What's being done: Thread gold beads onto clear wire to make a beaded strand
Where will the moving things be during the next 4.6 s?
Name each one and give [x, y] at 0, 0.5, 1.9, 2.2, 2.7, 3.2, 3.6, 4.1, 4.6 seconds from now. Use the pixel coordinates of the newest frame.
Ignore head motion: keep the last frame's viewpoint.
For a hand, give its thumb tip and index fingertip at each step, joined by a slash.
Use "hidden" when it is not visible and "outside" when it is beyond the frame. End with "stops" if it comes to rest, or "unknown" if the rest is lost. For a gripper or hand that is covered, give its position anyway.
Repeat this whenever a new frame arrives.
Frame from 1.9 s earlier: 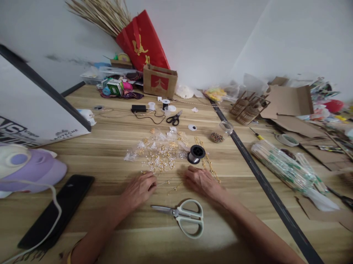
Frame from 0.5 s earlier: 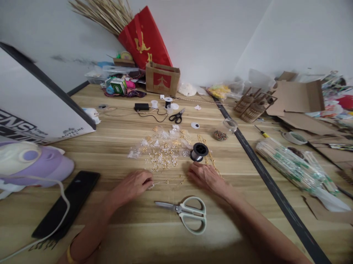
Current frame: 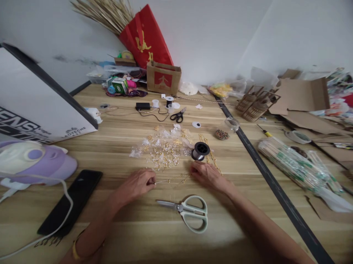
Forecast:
clear wire strand with gold beads: [169, 180] [170, 180] [170, 178] [170, 178] [168, 179] [167, 178] [171, 179] [176, 181] [186, 182]
left hand: [153, 184]/[153, 186] [153, 184]/[153, 188] [151, 185]/[150, 189] [151, 184]/[149, 188] [149, 184]/[147, 188] [151, 184]/[148, 187] [166, 182]/[167, 187] [175, 192]/[175, 195] [177, 197]/[179, 197]
right hand: [195, 172]/[194, 173] [196, 170]/[194, 173] [194, 167]/[193, 168] [194, 166]/[193, 167] [194, 186]/[191, 188] [193, 184]/[195, 188] [189, 181]/[185, 182] [184, 184]/[182, 186] [191, 170]/[190, 170]

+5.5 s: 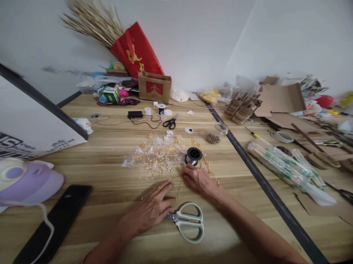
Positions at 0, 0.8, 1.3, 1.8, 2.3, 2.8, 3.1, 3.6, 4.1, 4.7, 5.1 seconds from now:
left hand: [171, 208]/[177, 204] [168, 205]/[176, 201] [169, 204]/[176, 200] [168, 205]/[175, 201] [168, 205]/[173, 202] [175, 212]/[181, 201] [174, 209]/[180, 203] [174, 208]/[180, 202] [174, 208]/[180, 205] [171, 209]/[172, 214] [166, 193]/[165, 198]
right hand: [185, 175]/[185, 177] [185, 175]/[185, 176] [185, 174]/[184, 174] [185, 174]/[184, 175] [185, 173]/[184, 174] [187, 169]/[184, 170] [187, 169]/[185, 170] [183, 175]/[182, 178] [183, 176]/[181, 177] [183, 174]/[182, 175] [184, 175]/[184, 176]

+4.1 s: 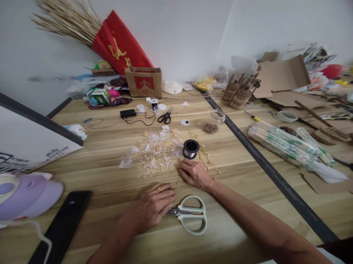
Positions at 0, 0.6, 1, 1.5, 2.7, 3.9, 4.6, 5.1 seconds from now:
large white-handled scissors: [183, 212] [183, 212] [183, 212] [182, 213] [187, 223] stops
left hand: [173, 204]/[179, 200] [170, 206]/[172, 210] [163, 190]/[163, 196] [159, 187]/[161, 190] [171, 184]/[173, 191] [174, 179]/[176, 183] [175, 182]/[182, 180] [179, 188]/[183, 191]
right hand: [181, 170]/[180, 171] [181, 169]/[180, 170] [182, 170]/[182, 170] [174, 218]/[178, 207] [198, 167]/[188, 163] [198, 173]/[191, 173] [193, 187]/[192, 190] [190, 186]/[189, 189]

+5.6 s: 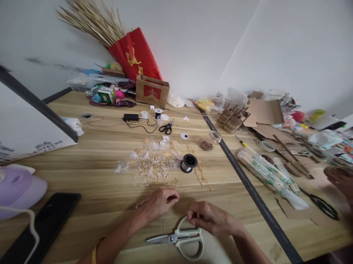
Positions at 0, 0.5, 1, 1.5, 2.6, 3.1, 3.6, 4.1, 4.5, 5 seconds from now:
left hand: [176, 199]/[179, 203] [175, 198]/[179, 202] [173, 196]/[177, 199] [173, 196]/[176, 199] stops
right hand: [191, 222]/[191, 225] [194, 190]/[191, 193] [193, 187]/[187, 189] [189, 184]/[188, 188] [187, 184]/[186, 186] [190, 186]/[185, 187] [189, 184]/[187, 184] [187, 184]/[187, 187] [191, 188]/[185, 186] [187, 183]/[185, 186]

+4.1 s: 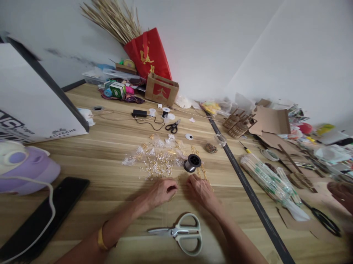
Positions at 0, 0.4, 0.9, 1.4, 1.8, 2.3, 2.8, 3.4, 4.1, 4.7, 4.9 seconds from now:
clear wire strand with gold beads: [178, 186] [178, 187] [177, 189] [176, 190] [176, 191] [176, 188] hidden hidden hidden [173, 189] [172, 190]
left hand: [175, 190]/[178, 193] [174, 191]/[178, 194] [174, 190]/[177, 193] [174, 190]/[177, 192] [174, 189]/[177, 191] [172, 181]/[181, 178] [184, 192]/[190, 183] [185, 187]/[184, 190] unknown
right hand: [190, 183]/[190, 185] [193, 187]/[187, 184] [190, 182]/[187, 184] [191, 182]/[189, 183] [191, 179]/[191, 183] [185, 198]/[186, 183] [192, 207]/[192, 187] [193, 208]/[192, 188] [199, 199]/[196, 184] [177, 186]/[175, 190] [176, 186]/[174, 189]

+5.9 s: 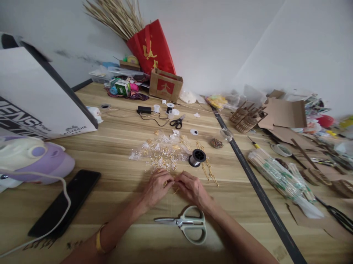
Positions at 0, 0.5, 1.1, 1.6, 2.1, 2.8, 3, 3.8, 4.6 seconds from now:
clear wire strand with gold beads: [175, 186] [175, 180] stops
left hand: [173, 180]/[174, 185] [173, 189]/[172, 194] [175, 192]/[173, 197] [174, 191]/[174, 194] [171, 187]/[175, 193] [170, 185]/[176, 185] stops
right hand: [177, 183]/[174, 184] [180, 186]/[179, 190] [180, 187]/[179, 192] [179, 187]/[178, 191] [178, 188]/[177, 192] [178, 187]/[177, 189] [180, 187]/[178, 188] [178, 189]/[176, 191] [178, 189]/[176, 191]

